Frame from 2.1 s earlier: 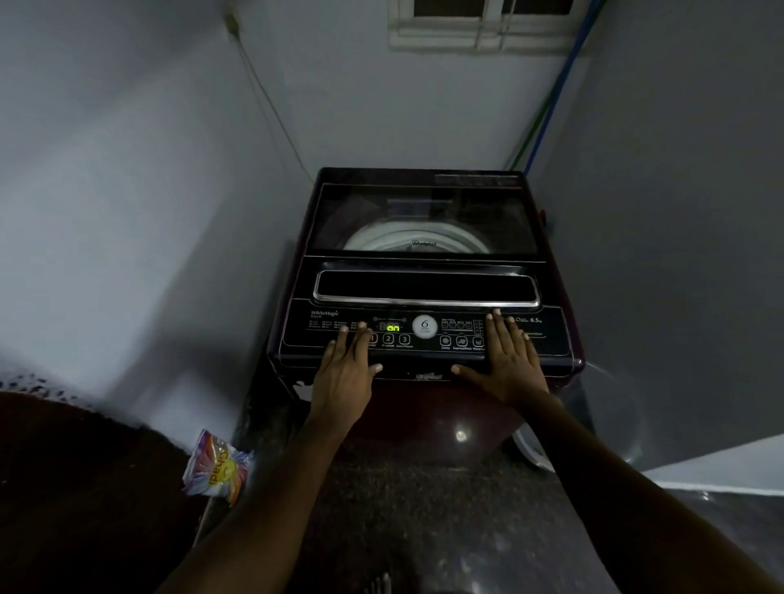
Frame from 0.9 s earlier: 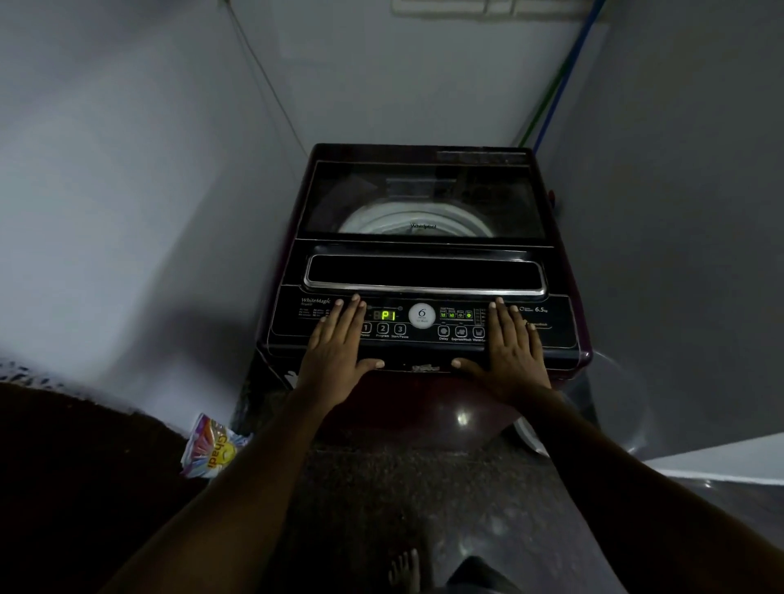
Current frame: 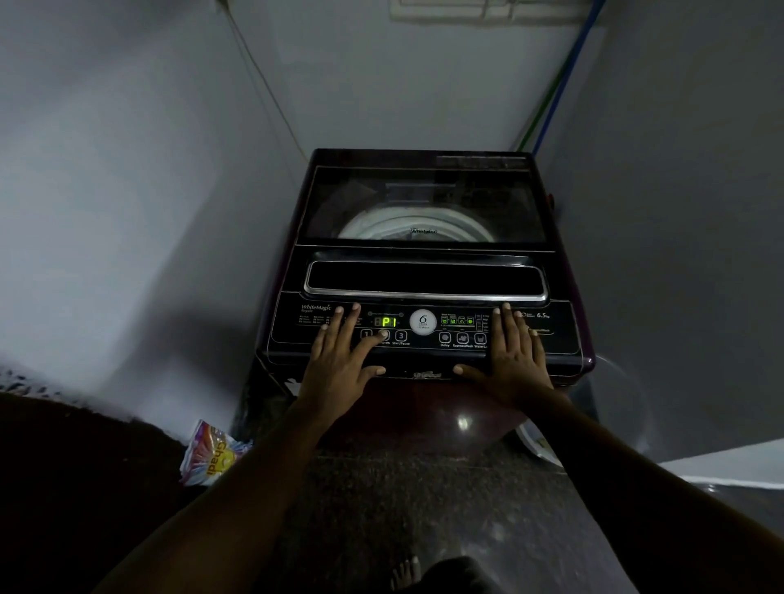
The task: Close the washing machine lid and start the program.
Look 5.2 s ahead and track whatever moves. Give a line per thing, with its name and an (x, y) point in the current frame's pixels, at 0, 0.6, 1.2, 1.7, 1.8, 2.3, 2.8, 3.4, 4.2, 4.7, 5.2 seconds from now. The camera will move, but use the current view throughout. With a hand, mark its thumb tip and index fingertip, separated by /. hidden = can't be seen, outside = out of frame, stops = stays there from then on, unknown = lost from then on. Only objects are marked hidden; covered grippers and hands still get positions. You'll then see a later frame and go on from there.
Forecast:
left hand: (381, 368)/(376, 333) (382, 364)/(375, 331) (381, 365)/(375, 332) (384, 364)/(392, 324) (384, 363)/(395, 324) (385, 367)/(393, 324) (381, 381)/(353, 290) stops

